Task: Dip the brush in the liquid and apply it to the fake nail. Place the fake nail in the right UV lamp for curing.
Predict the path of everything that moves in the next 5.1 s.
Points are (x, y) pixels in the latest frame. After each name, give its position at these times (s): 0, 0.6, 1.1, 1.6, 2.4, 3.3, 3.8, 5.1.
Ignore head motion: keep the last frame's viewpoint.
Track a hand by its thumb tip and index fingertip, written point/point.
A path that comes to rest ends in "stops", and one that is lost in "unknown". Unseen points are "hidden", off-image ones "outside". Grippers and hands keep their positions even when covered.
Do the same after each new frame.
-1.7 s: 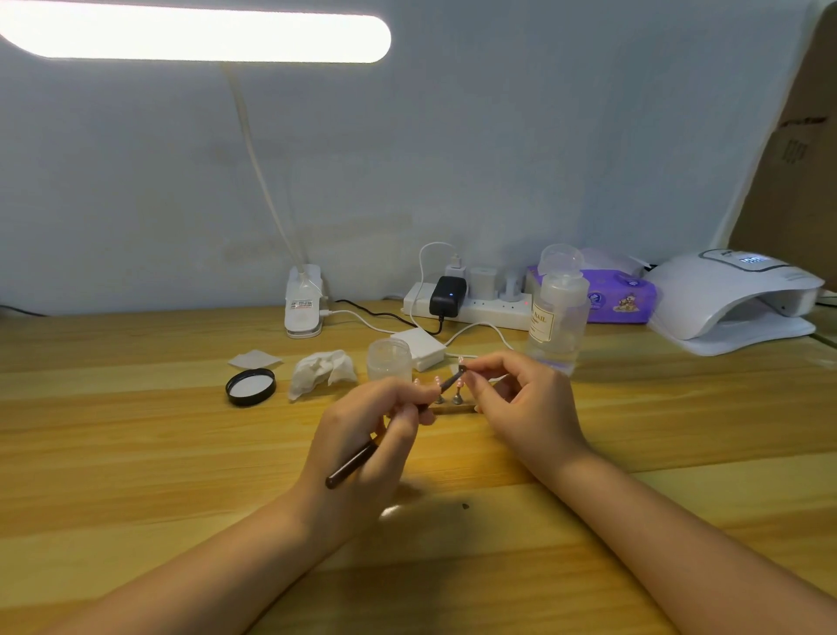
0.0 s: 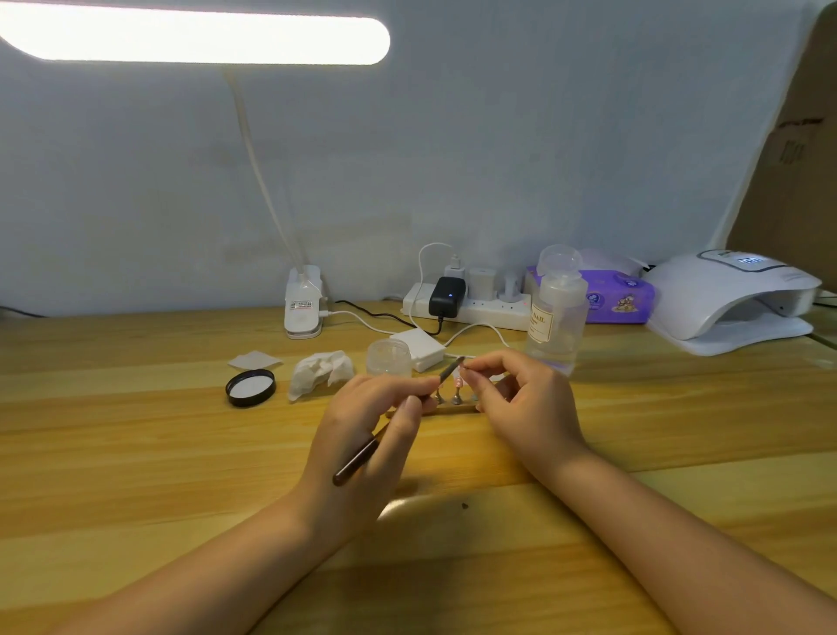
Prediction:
brown-handled nail brush: (394, 423) (374, 423) (375, 424) (346, 370) (576, 372) (635, 392) (631, 393) (627, 387)
wooden stand with fake nails: (447, 407) (447, 407) (446, 408) (435, 413) (695, 354) (726, 329) (736, 321) (743, 326)
pink fake nail on metal peg: (462, 368) (486, 372) (480, 388) (475, 394) (738, 360) hidden hidden hidden
left hand: (417, 394)/(442, 379) (402, 391)/(426, 381) (398, 388)/(423, 378) (360, 348)/(389, 333) (601, 354)/(609, 345) (657, 381)/(646, 380) (655, 379)/(643, 380) (653, 376)/(636, 384)
right hand: (466, 373)/(462, 366) (480, 373)/(481, 370) (469, 393)/(477, 370) (461, 412)/(477, 404) (715, 385)/(731, 379) unknown

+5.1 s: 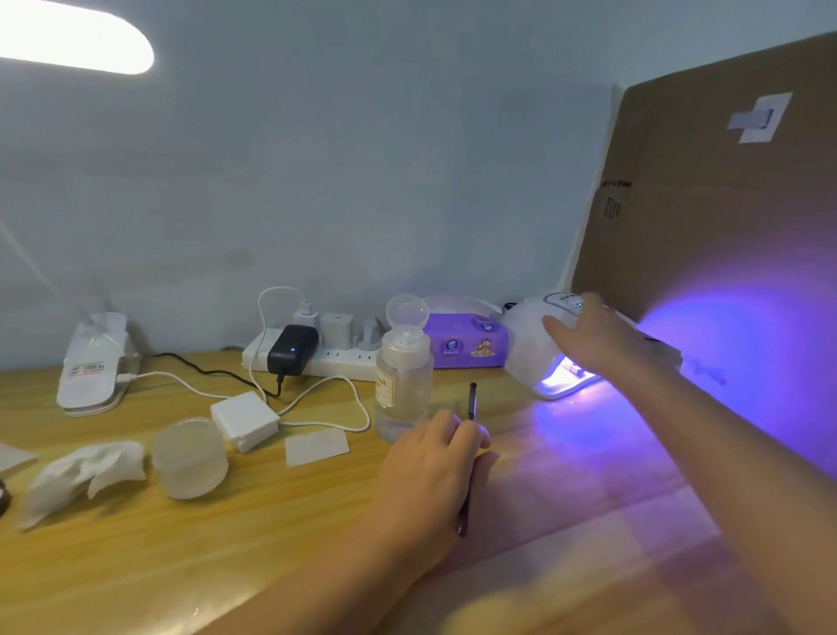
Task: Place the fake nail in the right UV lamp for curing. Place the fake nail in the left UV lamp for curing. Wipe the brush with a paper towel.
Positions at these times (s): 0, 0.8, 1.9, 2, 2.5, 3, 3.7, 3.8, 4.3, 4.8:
brown-handled nail brush: (468, 458) (164, 472) outside outside outside outside outside outside (263, 375) (283, 391)
wooden stand with fake nails: hidden hidden hidden hidden hidden outside hidden hidden (5, 560) (207, 615)
pink fake nail on metal peg: hidden hidden hidden hidden hidden hidden hidden outside (186, 446) hidden
left hand: (490, 447)/(478, 451) (122, 549)/(180, 425) outside outside outside outside unknown
right hand: (548, 318)/(583, 303) (152, 520)/(153, 518) outside outside outside outside outside outside (251, 404)/(259, 408) (251, 415)/(234, 445)

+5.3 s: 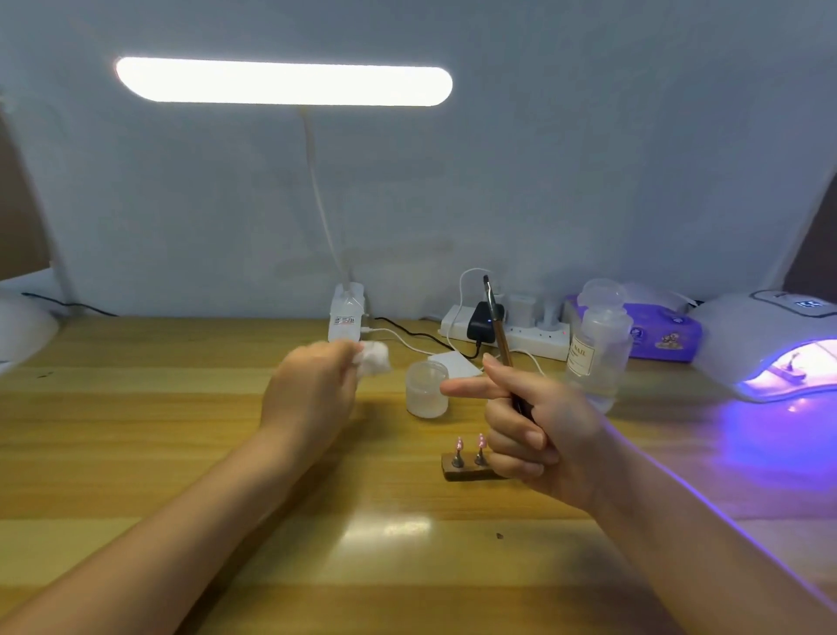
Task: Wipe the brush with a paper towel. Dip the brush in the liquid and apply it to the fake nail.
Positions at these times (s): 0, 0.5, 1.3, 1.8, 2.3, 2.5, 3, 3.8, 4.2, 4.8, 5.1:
brown-handled nail brush: (504, 351) (494, 353) (473, 357) (489, 354) (487, 336) (494, 330) (504, 331) (411, 387) (401, 383) (384, 362) (363, 364)
wooden stand with fake nails: (487, 469) (487, 469) (487, 469) (487, 469) (487, 469) (487, 469) (487, 469) (487, 469) (507, 471) (494, 464) (487, 453)
pink fake nail on metal peg: hidden hidden hidden hidden hidden hidden (542, 450) (542, 450) (541, 447) (530, 442) (520, 431)
crumpled white paper towel: (370, 357) (451, 387) (411, 387) (475, 432) (464, 420) (469, 398) (386, 386) stops
left hand: (350, 359)/(355, 353) (464, 404)/(456, 364) (396, 363)/(417, 394) (476, 392)/(480, 445) (463, 384)/(476, 427) (473, 366)/(462, 405) (367, 363)/(356, 351) (455, 417)/(439, 375) (430, 398)/(425, 379) (415, 390)/(407, 349) (393, 380)/(374, 351)
right hand: (478, 361)/(437, 393) (478, 337)/(502, 413) (433, 403)/(419, 402) (450, 428)/(461, 356) (437, 416)/(469, 329) (437, 411)/(470, 350) (497, 355)/(491, 370) (551, 457)/(550, 406) (561, 497)/(544, 448) (532, 464)/(532, 449) (523, 448)/(523, 437)

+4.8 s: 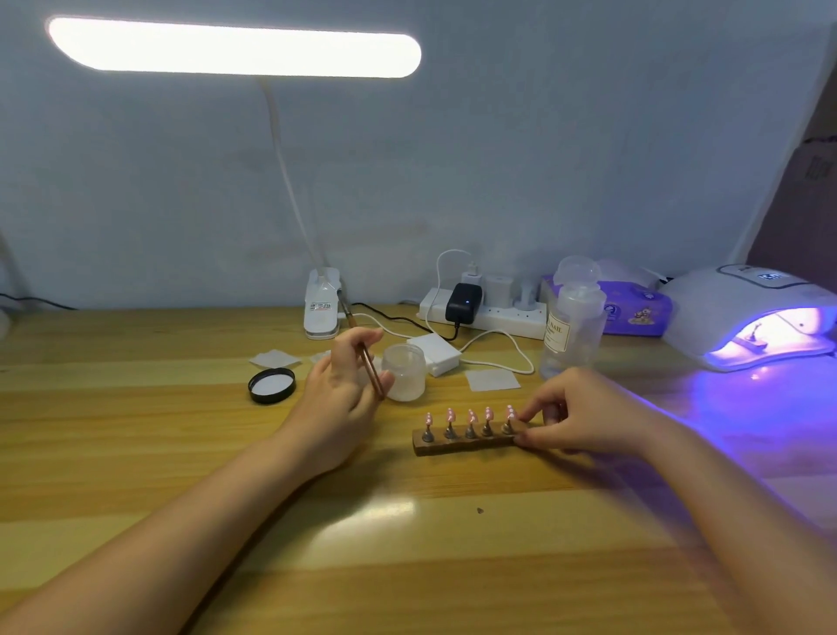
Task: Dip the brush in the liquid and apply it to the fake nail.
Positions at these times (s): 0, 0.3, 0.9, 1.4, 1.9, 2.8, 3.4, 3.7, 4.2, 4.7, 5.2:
brown-handled nail brush: (361, 346) (340, 349) (326, 347) (313, 346) (343, 311) (387, 327) (386, 331) (371, 315) (352, 310) (384, 322) (419, 418)
wooden stand with fake nails: (472, 440) (466, 430) (462, 419) stops
pink fake nail on metal peg: (509, 419) (500, 409) (494, 403) (495, 403) (494, 401) (495, 381) (500, 381) (498, 377) (488, 378) (495, 374) (486, 378)
left hand: (393, 372)/(384, 331) (371, 363)/(351, 335) (327, 370)/(327, 355) (352, 320)/(352, 310) (352, 300)/(374, 292) (400, 319)/(399, 324) (401, 323)/(399, 332) (389, 308)/(391, 325) (363, 299)/(375, 318) (411, 316)/(416, 320) (452, 396)/(462, 385)
right hand: (512, 440)/(511, 426) (503, 426)/(502, 414) (496, 420)/(498, 405) (487, 410)/(488, 403) (485, 408)/(489, 410) (491, 382)/(493, 388) (498, 377)/(500, 389) (493, 373)/(496, 383) (483, 379)/(485, 385) (489, 378)/(489, 378) (484, 382)/(483, 374)

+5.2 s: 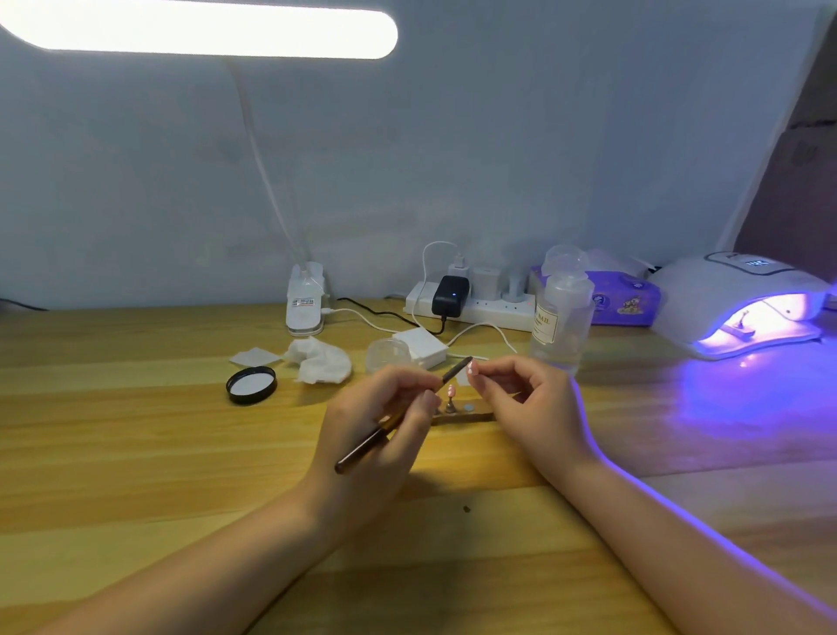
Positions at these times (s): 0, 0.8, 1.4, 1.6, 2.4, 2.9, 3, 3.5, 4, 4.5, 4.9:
brown-handled nail brush: (402, 415) (397, 420) (401, 417) (405, 426) (399, 424) (390, 420) (388, 420) (383, 404) (387, 424) (401, 422) (398, 410)
left hand: (434, 392)/(446, 380) (427, 391)/(441, 387) (432, 391)/(441, 385) (434, 402)/(444, 401) (427, 395)/(439, 399) (421, 391)/(437, 393) (418, 390)/(434, 392) (413, 383)/(427, 375) (416, 393)/(433, 395) (432, 400)/(447, 394) (428, 388)/(443, 380)

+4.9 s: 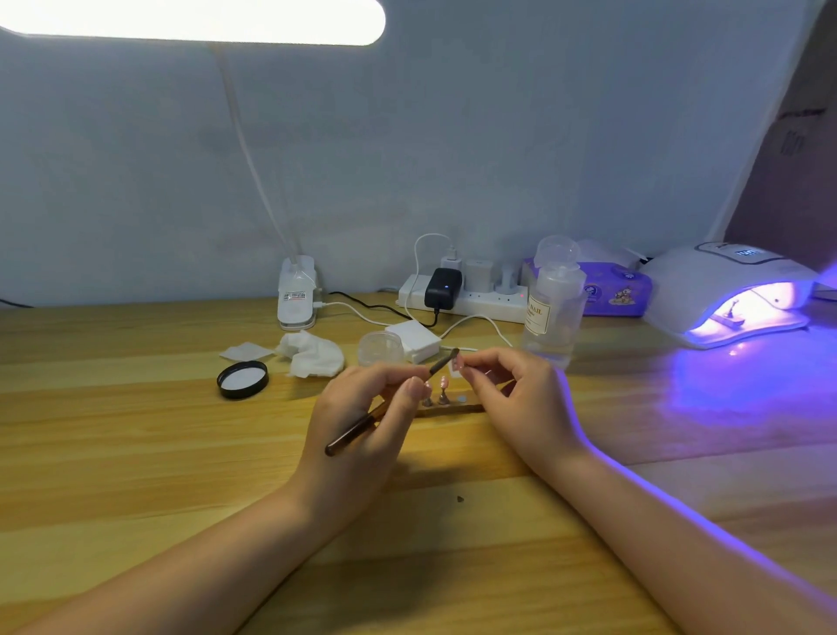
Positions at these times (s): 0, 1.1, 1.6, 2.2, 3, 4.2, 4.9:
left hand: (419, 379)/(435, 371) (412, 383)/(432, 379) (409, 378)/(424, 363) (423, 381)/(433, 364) (411, 386)/(431, 391) (412, 385)/(433, 381) (413, 376)/(427, 368)

